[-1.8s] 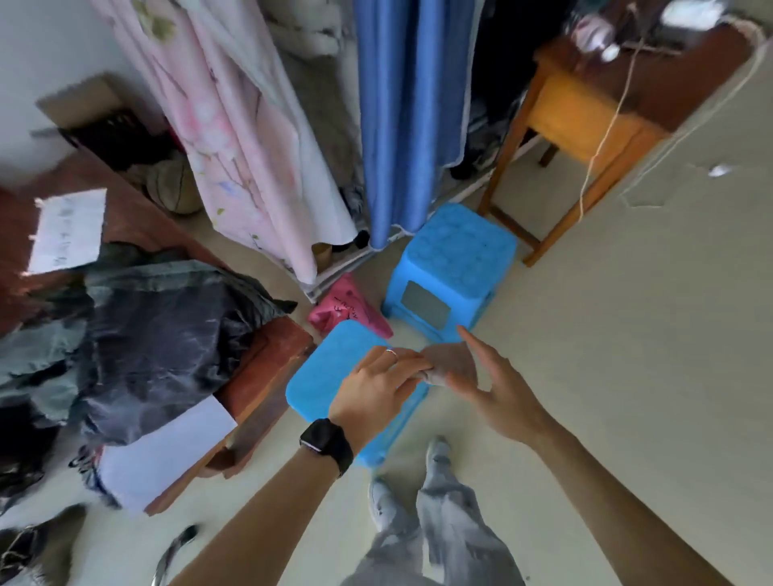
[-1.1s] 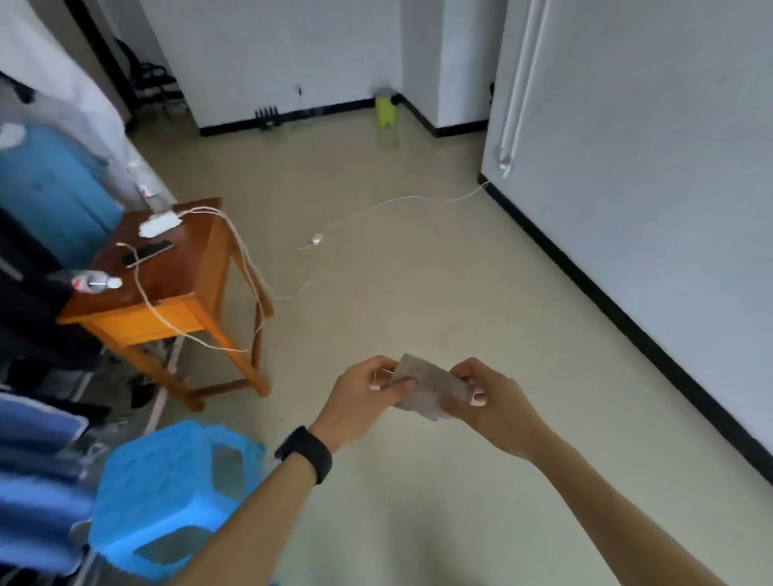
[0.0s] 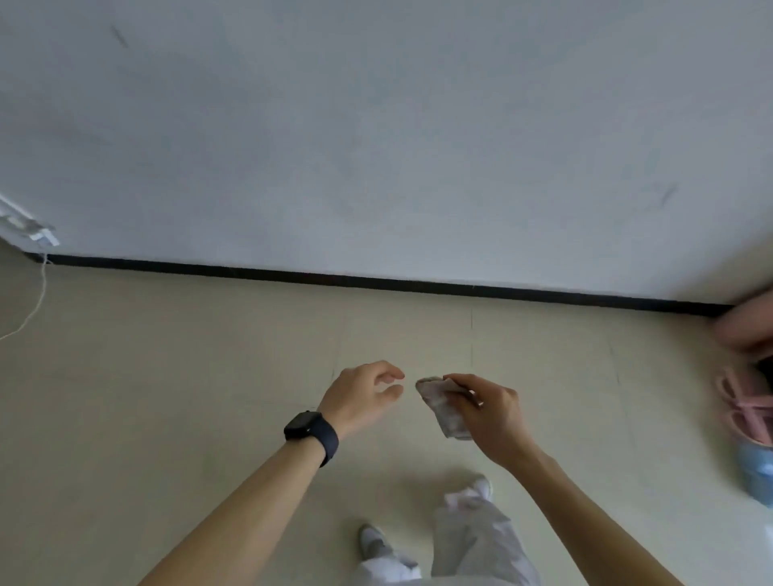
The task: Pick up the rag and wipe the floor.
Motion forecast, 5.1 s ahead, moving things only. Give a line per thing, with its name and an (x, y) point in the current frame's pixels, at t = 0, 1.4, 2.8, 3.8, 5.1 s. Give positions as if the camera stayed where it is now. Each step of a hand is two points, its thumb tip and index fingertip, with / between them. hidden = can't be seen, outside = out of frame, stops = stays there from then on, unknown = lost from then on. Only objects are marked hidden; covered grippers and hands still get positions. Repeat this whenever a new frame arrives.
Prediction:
small gray rag: (446, 406) (507, 397) (544, 411) (518, 333) (525, 340)
left hand: (400, 385)/(404, 378) (467, 372)/(474, 366) (484, 343)/(491, 330) (476, 333)/(482, 320) (475, 334)/(482, 322)
right hand: (455, 395)/(441, 387) (515, 395)/(511, 396) (536, 399)/(551, 407) (509, 335)/(517, 328) (516, 342)/(524, 334)

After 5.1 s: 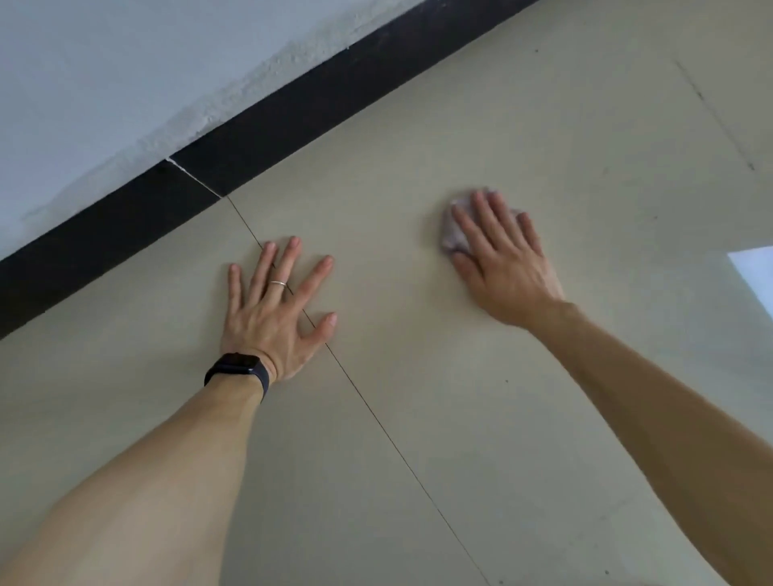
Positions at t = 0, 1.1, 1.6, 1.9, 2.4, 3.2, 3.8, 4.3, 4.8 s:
small gray rag: (477, 227) (611, 461) (464, 499) (349, 466) (312, 383) (394, 132) (315, 202) (272, 337) (287, 497)
left hand: (330, 316)/(323, 258) (379, 434)/(374, 379) (282, 478)/(296, 425) (199, 392)/(191, 335) (196, 386)/(175, 327) (200, 385)/(178, 324) (200, 387)/(176, 326) (196, 385)/(172, 327) (195, 397)/(175, 342)
right hand: (458, 254)/(463, 209) (577, 458)/(615, 427) (438, 509)/(459, 465) (327, 490)/(332, 443) (299, 412)/(288, 366) (379, 145)/(401, 108) (292, 213)/(311, 173) (253, 364)/(253, 319) (273, 528)/(268, 481)

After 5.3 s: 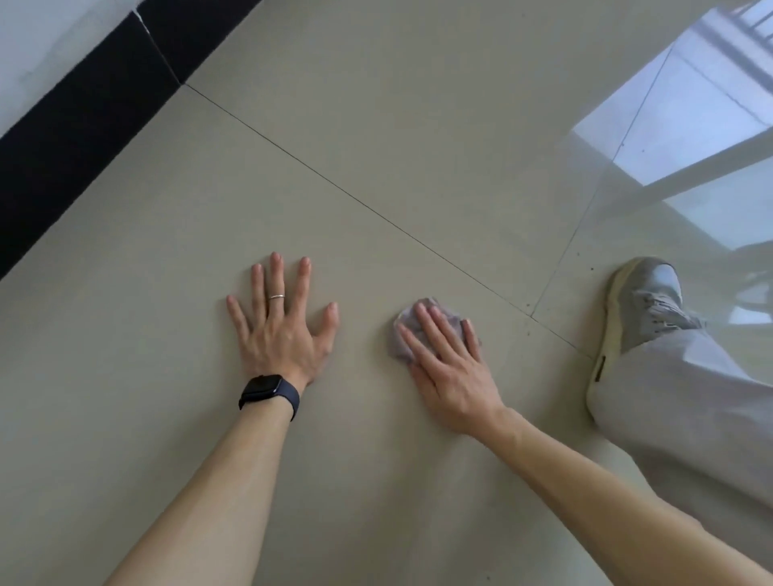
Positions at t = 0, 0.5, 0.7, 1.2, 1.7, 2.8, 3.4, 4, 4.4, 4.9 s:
small gray rag: (426, 332) (406, 419) (408, 376) (354, 293) (271, 211) (134, 162) (164, 367) (248, 365) (249, 321) (339, 336)
left hand: (329, 309)/(298, 264) (315, 337)/(295, 289) (285, 368)/(265, 325) (117, 390)/(64, 354) (105, 393)/(57, 355) (104, 389)/(51, 350) (106, 393)/(56, 352) (102, 393)/(54, 354) (161, 430)/(106, 405) (260, 487)/(193, 477)
right hand: (415, 359)/(406, 322) (395, 451)/(382, 413) (404, 398)/(385, 364) (348, 317)/(339, 279) (262, 234)/(260, 193) (112, 186)/(126, 145) (182, 401)/(139, 389) (252, 397)/(222, 367) (245, 357)/(221, 320) (337, 367)/(316, 332)

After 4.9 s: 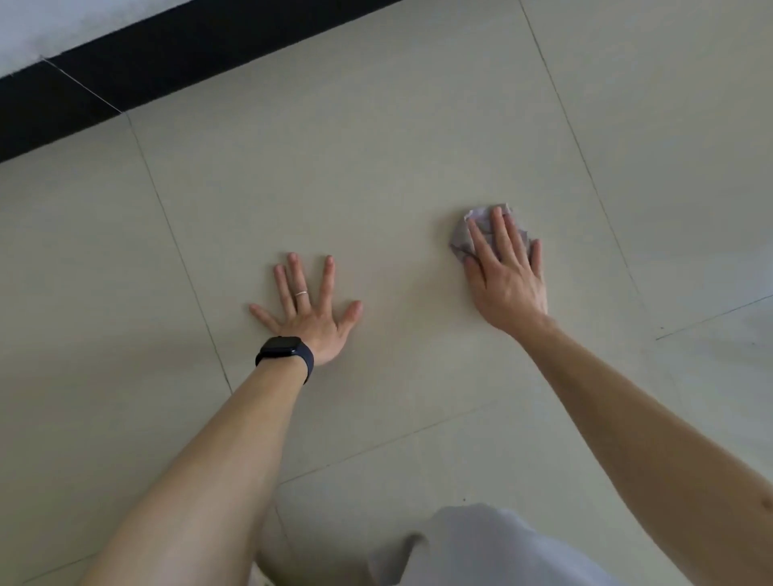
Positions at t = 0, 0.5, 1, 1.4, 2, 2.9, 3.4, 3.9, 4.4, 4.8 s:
small gray rag: (488, 236) (422, 254) (463, 348) (338, 388) (383, 280) (287, 150) (308, 63) (283, 66) (264, 113) (254, 223)
left hand: (359, 301)/(325, 259) (355, 298)/(323, 257) (358, 307)/(331, 264) (357, 309)/(329, 259) (227, 273)/(236, 233) (157, 199)/(134, 153) (159, 198)/(136, 153) (157, 198)/(135, 154) (147, 197)/(136, 157) (152, 198)/(139, 158)
right hand: (468, 258)/(471, 222) (417, 282)/(402, 247) (448, 364)/(452, 327) (323, 415)/(318, 379) (365, 294)/(377, 259) (281, 171)/(276, 133) (295, 78)/(306, 42) (270, 86)/(280, 52) (249, 133)/(257, 97) (250, 246)/(242, 211)

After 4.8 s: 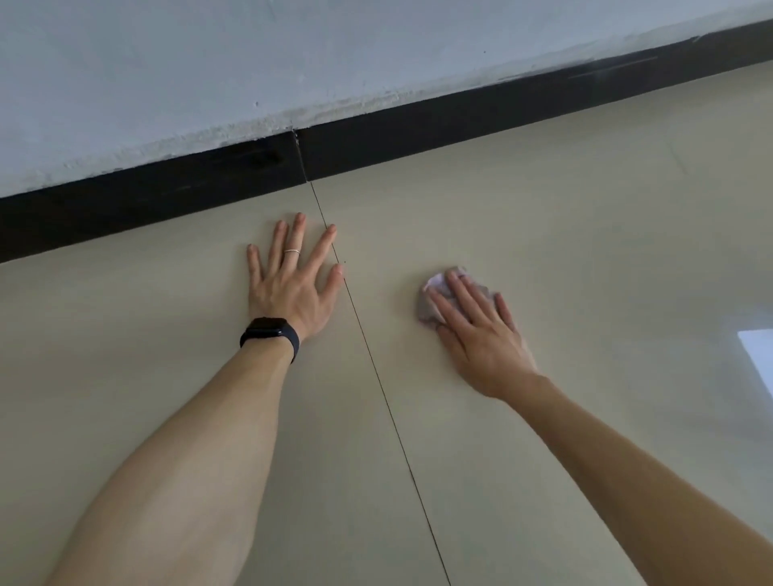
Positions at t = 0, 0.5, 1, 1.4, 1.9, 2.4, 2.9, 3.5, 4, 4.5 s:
small gray rag: (453, 298) (427, 446) (462, 526) (390, 565) (330, 437) (335, 292) (304, 223) (323, 213) (281, 359) outside
left hand: (334, 267)/(326, 227) (359, 374)/(335, 317) (354, 470)/(324, 407) (325, 496)/(317, 436) (234, 427)/(219, 383) (175, 323)/(142, 282) (176, 328)/(144, 287) (172, 332)/(147, 291) (173, 329)/(146, 289) (234, 534)/(197, 487)
right hand: (447, 322)/(437, 286) (422, 475)/(401, 436) (452, 557)/(436, 511) outside/(362, 573) (332, 467)/(301, 436) (334, 318)/(317, 281) (298, 245)/(293, 207) (310, 234)/(313, 200) (288, 388)/(258, 360) outside

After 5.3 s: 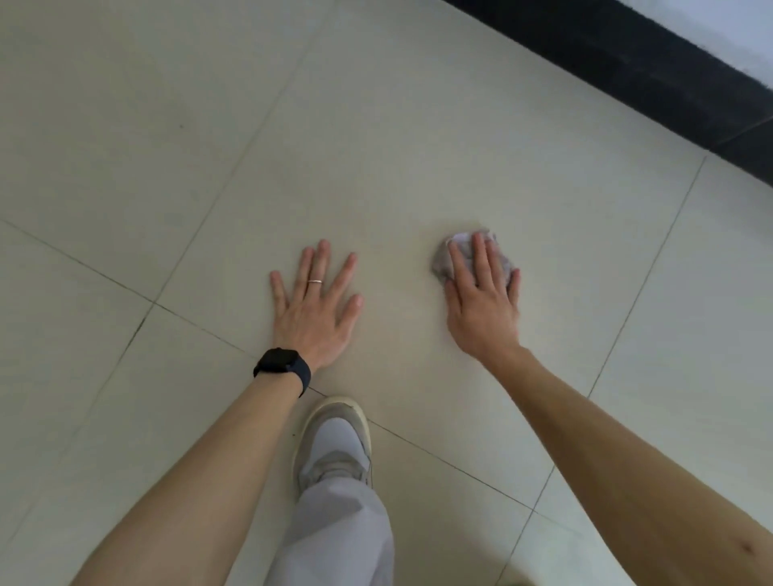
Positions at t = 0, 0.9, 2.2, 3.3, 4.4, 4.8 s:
small gray rag: (471, 261) (533, 197) (446, 185) (317, 260) (255, 204) (234, 172)
left hand: (354, 294)/(349, 253) (419, 169)/(421, 123) (406, 142)/(409, 101) (240, 297)/(227, 256) (170, 324)/(143, 299) (144, 320)/(101, 299)
right hand: (450, 280)/(456, 242) (516, 214)/(522, 181) (439, 214)/(424, 184) (321, 285)/(298, 257) (254, 235)/(238, 194) (228, 198)/(217, 156)

